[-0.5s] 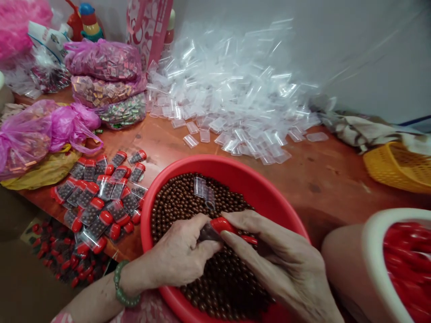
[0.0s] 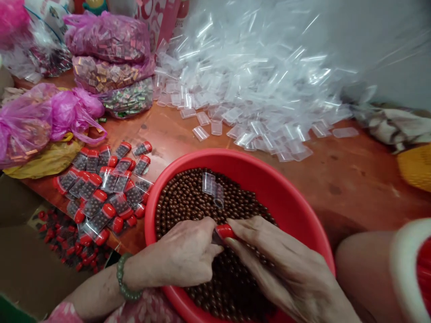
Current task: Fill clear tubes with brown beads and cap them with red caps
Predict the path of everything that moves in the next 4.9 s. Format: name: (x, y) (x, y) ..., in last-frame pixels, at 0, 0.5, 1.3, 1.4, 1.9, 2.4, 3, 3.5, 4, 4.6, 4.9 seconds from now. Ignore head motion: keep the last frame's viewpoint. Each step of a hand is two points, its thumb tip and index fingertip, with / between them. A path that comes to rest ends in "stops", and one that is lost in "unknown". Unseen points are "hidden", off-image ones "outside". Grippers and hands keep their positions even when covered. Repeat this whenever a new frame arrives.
clear tube of brown beads: (217, 238) (216, 237) (199, 247) (199, 246) (198, 238) (172, 221) (111, 194) (115, 204) (111, 209) hidden hidden
red cap: (225, 231) (225, 229) (204, 232) (204, 233) (208, 225) (174, 201) (115, 184) (119, 195) (119, 200) hidden hidden
clear plastic tube: (219, 195) (219, 195) (219, 195) (219, 195) (219, 195) (221, 198) (211, 225) (218, 230) (220, 222) (218, 250) (199, 240)
left hand: (220, 248)/(215, 249) (227, 247)/(226, 245) (209, 215)/(205, 237) (209, 217)/(201, 239) (197, 203)/(216, 230) (152, 182)/(191, 201) (116, 187)/(122, 181) (120, 193)/(122, 190) (125, 204)/(120, 194) (212, 249)/(222, 240) (208, 243)/(212, 235)
right hand: (235, 240)/(221, 232) (217, 248)/(220, 216) (196, 249)/(196, 228) (195, 250)/(196, 231) (211, 243)/(207, 204) (217, 205)/(216, 195) (198, 240)/(203, 229) (221, 228)/(204, 220) (222, 224)/(206, 214) (235, 250)/(215, 231) (398, 308)/(366, 293)

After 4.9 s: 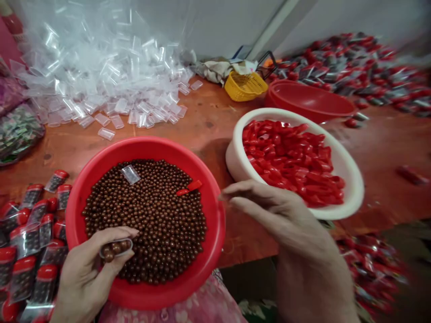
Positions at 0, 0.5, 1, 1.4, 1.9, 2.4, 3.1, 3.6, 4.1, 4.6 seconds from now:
red cap: (191, 188) (185, 195) (155, 212) (145, 215) (137, 209) (132, 214) (146, 207) (128, 219) (138, 209) (117, 222)
clear plastic tube: (116, 249) (134, 233) (118, 237) (120, 241) (108, 238) (111, 238) (105, 238) (101, 242) (97, 239) (86, 248)
left hand: (128, 244)/(129, 233) (145, 234)/(146, 224) (137, 231)/(141, 223) (142, 236)/(145, 228) (135, 236)/(137, 226) (137, 234)/(141, 224) (134, 232)/(140, 225) (134, 232)/(141, 225) (132, 230)/(138, 222) (130, 234)/(136, 227)
right hand: (221, 202)/(217, 201) (199, 193)/(192, 197) (159, 216)/(158, 212) (147, 221)/(145, 222) (142, 225)/(137, 223) (144, 222)/(122, 210) (146, 206)/(143, 199) (136, 222)/(121, 221) (144, 213)/(137, 208) (122, 223)/(113, 222)

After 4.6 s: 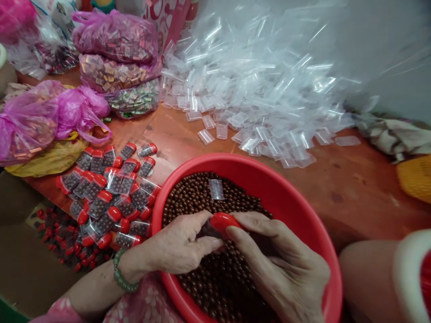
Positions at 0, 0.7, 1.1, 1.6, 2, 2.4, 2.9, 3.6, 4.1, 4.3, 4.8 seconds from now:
red cap: (225, 224) (220, 222) (215, 216) (201, 214) (194, 227) (124, 175) (137, 155) stops
clear plastic tube: (209, 231) (204, 229) (200, 224) (193, 233) (193, 245) (158, 202) (128, 167) stops
clear plastic tube: (216, 189) (216, 189) (216, 189) (216, 189) (216, 189) (216, 184) (226, 196) (226, 215) (200, 219) (201, 222) (220, 243)
left hand: (225, 244)/(230, 240) (217, 239)/(215, 238) (237, 237)/(224, 232) (206, 198)/(213, 223) (196, 211)/(205, 237) (126, 173)/(133, 178) (189, 211)/(196, 203) (194, 211)/(198, 210) (191, 208)/(198, 209) (188, 213)/(200, 200) (229, 257)/(234, 260)
right hand: (228, 229)/(232, 224) (217, 235)/(217, 222) (199, 234)/(213, 204) (191, 234)/(202, 212) (205, 248)/(196, 225) (220, 187)/(214, 178) (221, 199)/(219, 189) (219, 223)/(215, 210) (207, 224)/(192, 223) (196, 236)/(187, 217) (236, 278)/(221, 226)

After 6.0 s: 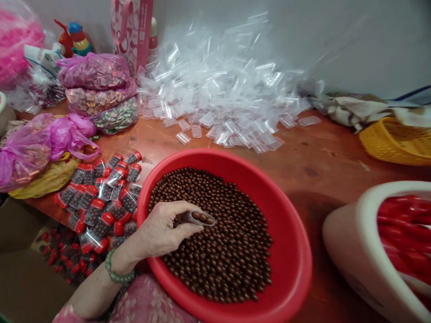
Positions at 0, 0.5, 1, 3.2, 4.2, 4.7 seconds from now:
clear plastic tube: (197, 218) (186, 212) (189, 210) (187, 207) (171, 197) (189, 219)
handful of red caps: hidden hidden outside (197, 182) stops
left hand: (203, 227)/(211, 222) (196, 221)/(201, 215) (195, 219)/(198, 215) (194, 218)/(199, 214) (179, 203)/(183, 196) (200, 227)/(206, 221)

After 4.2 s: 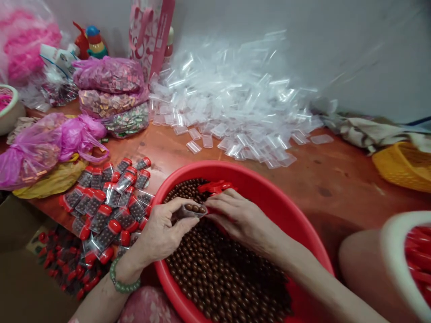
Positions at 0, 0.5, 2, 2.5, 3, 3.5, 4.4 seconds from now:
clear plastic tube: (191, 211) (214, 239) (203, 232) (207, 230) (197, 229) (193, 226) (194, 233)
red cap: hidden (245, 227) (210, 227) (227, 227) (204, 216) (198, 218) (197, 217)
left hand: (200, 219)/(202, 211) (228, 250)/(232, 243) (214, 246)/(217, 241) (214, 244)/(218, 240) (215, 245)/(215, 232) (208, 233)/(211, 230) (206, 214)/(206, 228)
right hand: (207, 212)/(203, 212) (250, 219)/(227, 206) (223, 238)/(200, 225) (242, 237)/(218, 228) (213, 222)/(202, 212) (199, 240)/(194, 210) (214, 231)/(224, 214)

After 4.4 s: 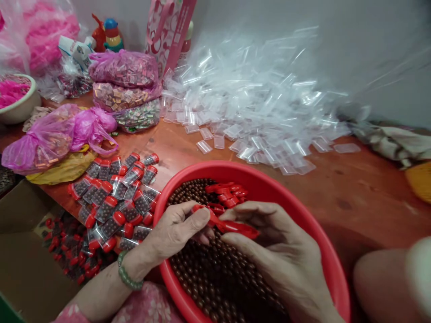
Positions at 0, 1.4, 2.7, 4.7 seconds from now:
clear plastic tube: (201, 230) (196, 222) (199, 233) hidden
left hand: (215, 211)/(212, 226) (221, 221)/(225, 223) (196, 201)/(202, 220) (224, 139)/(221, 123)
right hand: (222, 229)/(233, 213) (191, 231)/(194, 199) (188, 238)/(193, 204) (222, 123)/(219, 125)

